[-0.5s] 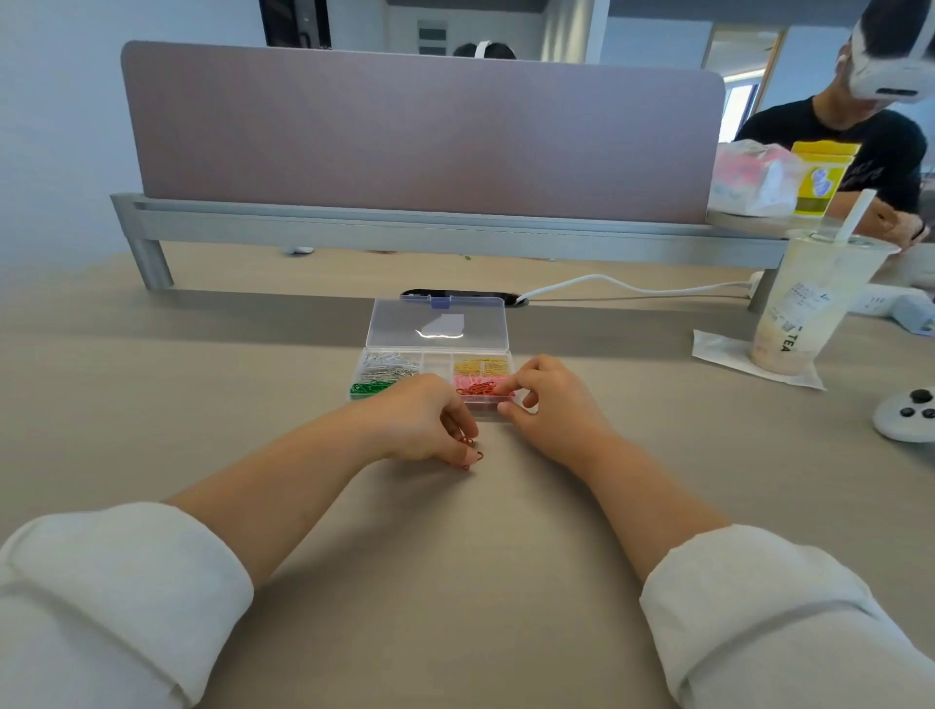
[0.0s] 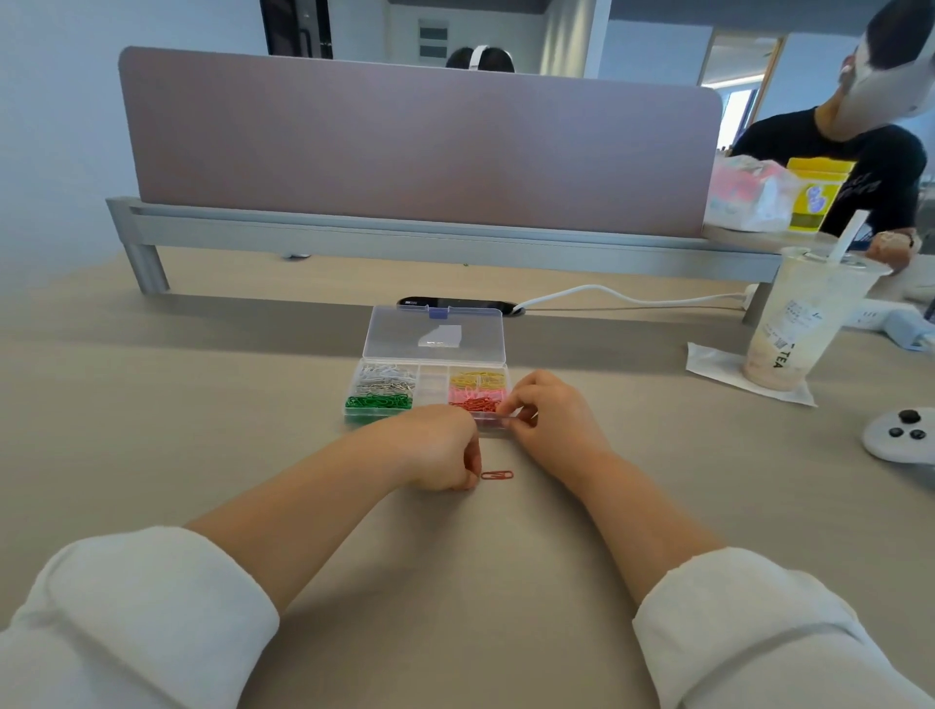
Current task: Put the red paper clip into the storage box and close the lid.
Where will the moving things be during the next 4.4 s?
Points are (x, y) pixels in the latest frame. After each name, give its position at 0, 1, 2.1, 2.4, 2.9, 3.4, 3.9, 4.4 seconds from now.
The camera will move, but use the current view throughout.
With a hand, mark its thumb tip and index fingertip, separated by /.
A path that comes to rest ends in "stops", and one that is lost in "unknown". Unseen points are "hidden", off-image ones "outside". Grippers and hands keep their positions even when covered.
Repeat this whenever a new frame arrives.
clear plastic storage box with hinged lid: (430, 383) (430, 383) (443, 389) (441, 387) (450, 396) (445, 399) (454, 400) (457, 395)
left hand: (478, 471)/(481, 474) (487, 409)/(489, 403) (388, 340)/(394, 313) (386, 328)/(386, 326) (391, 326)/(402, 328) (401, 406)/(428, 406) (412, 432)/(435, 417) (403, 420)/(432, 404)
right hand: (504, 414)/(498, 413) (515, 429)/(507, 424) (479, 419)/(485, 419) (465, 424)/(473, 424) (528, 348)/(524, 355) (514, 387)/(495, 383) (481, 403)/(492, 403) (470, 412)/(480, 398)

